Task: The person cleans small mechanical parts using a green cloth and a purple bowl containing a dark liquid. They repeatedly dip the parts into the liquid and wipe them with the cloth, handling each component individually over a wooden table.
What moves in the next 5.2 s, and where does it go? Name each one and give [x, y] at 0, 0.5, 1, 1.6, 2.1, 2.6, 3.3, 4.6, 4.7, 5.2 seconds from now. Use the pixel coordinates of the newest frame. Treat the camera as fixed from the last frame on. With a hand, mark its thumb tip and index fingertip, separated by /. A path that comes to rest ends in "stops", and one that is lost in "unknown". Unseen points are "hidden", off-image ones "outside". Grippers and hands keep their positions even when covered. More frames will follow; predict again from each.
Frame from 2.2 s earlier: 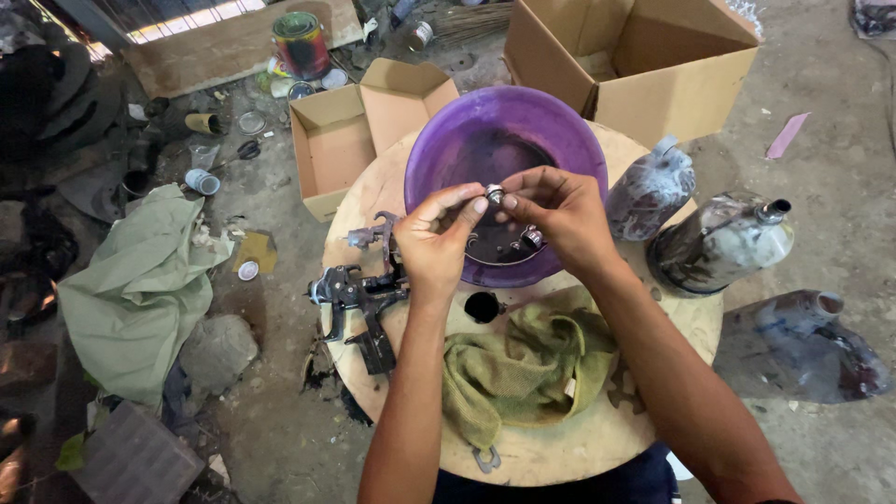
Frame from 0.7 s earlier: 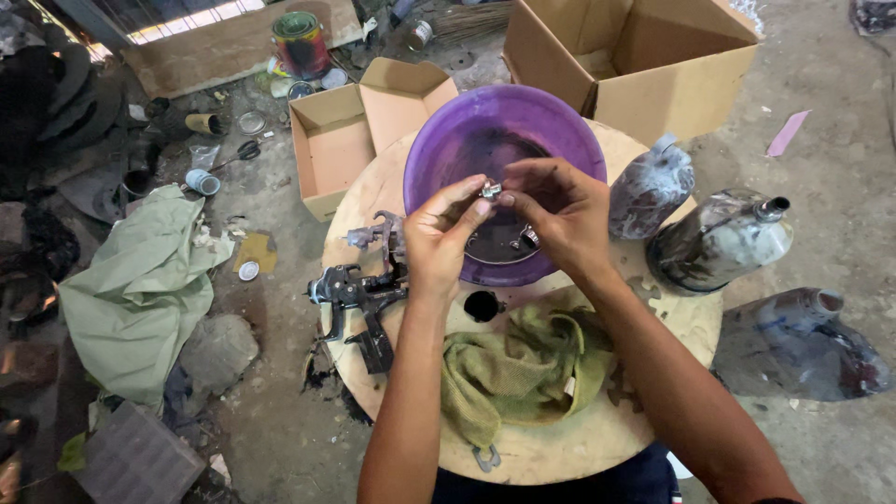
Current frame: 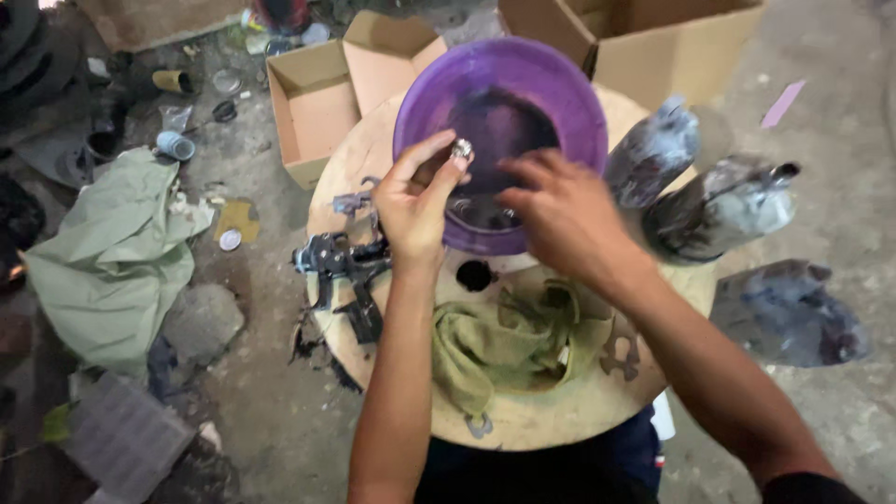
green cloth: [521, 343] [531, 317] [512, 304] [522, 292] [529, 295] [530, 291] [527, 304] [503, 333] [503, 332] [487, 340]
small round metal nozzle: [462, 150] [466, 143] [483, 155] [488, 156] [497, 157] [491, 150] [503, 165] [355, 309] stops
left hand: [458, 162]/[449, 136] [470, 159]/[461, 129] [491, 173]/[482, 144] [495, 175]/[450, 111] [497, 175]/[458, 115] [480, 175]/[478, 147] [490, 184]/[499, 159] [389, 306]/[385, 287] [387, 303]/[384, 283] [455, 233]/[459, 206]
right hand: [523, 213]/[498, 193] [564, 217]/[559, 213] [509, 146]/[512, 131] [519, 145]/[512, 136] [528, 149]/[519, 138] [525, 153]/[517, 141] [516, 173]/[520, 158] [563, 329]/[554, 302] [568, 325]/[564, 305] [549, 331]/[523, 299]

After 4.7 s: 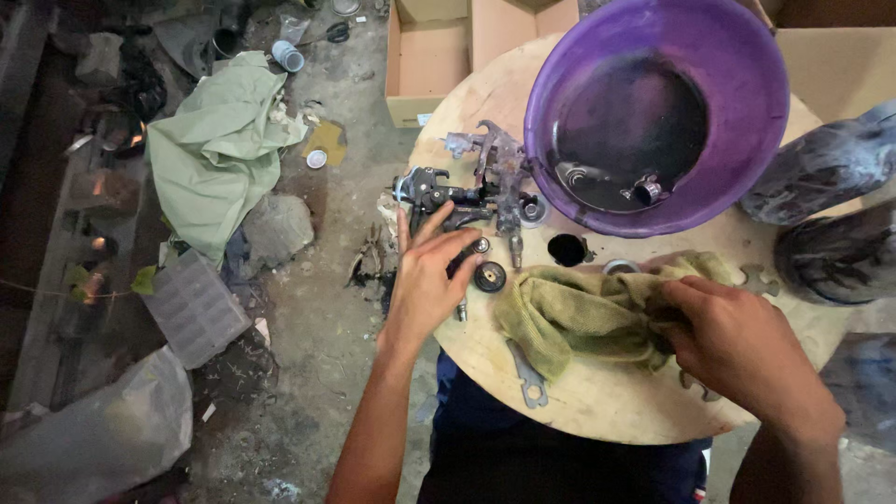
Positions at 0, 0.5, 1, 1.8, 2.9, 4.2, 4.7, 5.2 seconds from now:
green cloth: [602, 315] [584, 318] [591, 312] [638, 277] stops
small round metal nozzle: [482, 246] [493, 243] [508, 239] stops
small silver metal fitting: [647, 189] [647, 189] [632, 186] [644, 103] [648, 105] [666, 97] [660, 95] [668, 108]
left hand: [481, 257]/[482, 235] [583, 198]/[599, 169] [605, 183]/[638, 179] [633, 108]/[637, 90] [628, 121]/[634, 105] [652, 118]/[650, 89] [646, 104]/[647, 88] [658, 119]/[659, 96]
right hand: [671, 327]/[672, 306] [652, 328]/[630, 287] [649, 315]/[637, 288] [691, 109]/[701, 95] [670, 117]/[681, 97] [691, 98]/[701, 81] [683, 111]/[689, 94] [692, 107]/[692, 97]

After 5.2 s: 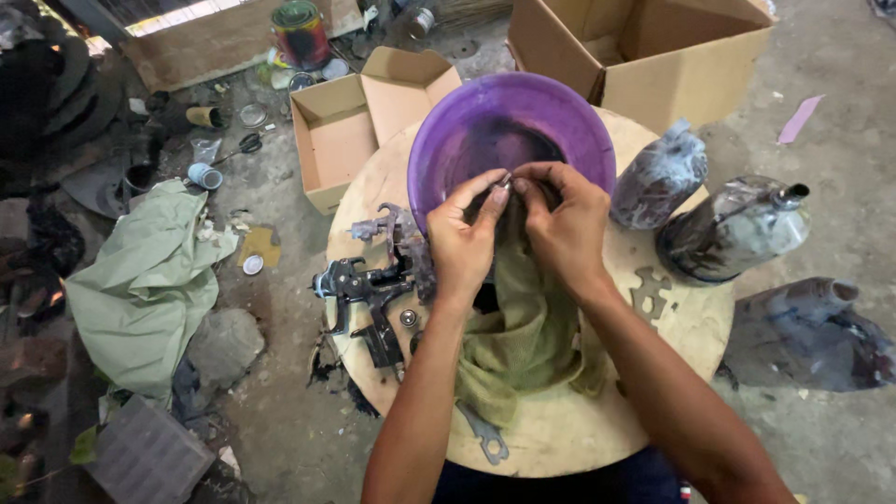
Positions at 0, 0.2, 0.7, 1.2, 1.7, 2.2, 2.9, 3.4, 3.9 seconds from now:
left hand: [503, 189]/[500, 171] [501, 190]/[501, 167] [498, 191]/[496, 169] [490, 193]/[487, 167] [483, 197]/[484, 169] [497, 196]/[490, 164] [503, 210]/[477, 166] [497, 205]/[444, 154] [498, 205]/[467, 164]
right hand: [522, 178]/[521, 170] [523, 178]/[521, 171] [519, 183]/[519, 173] [511, 192]/[509, 171] [523, 174]/[513, 166] [511, 198]/[512, 183] [517, 183]/[515, 180] [504, 199]/[503, 183] [516, 185]/[516, 183]

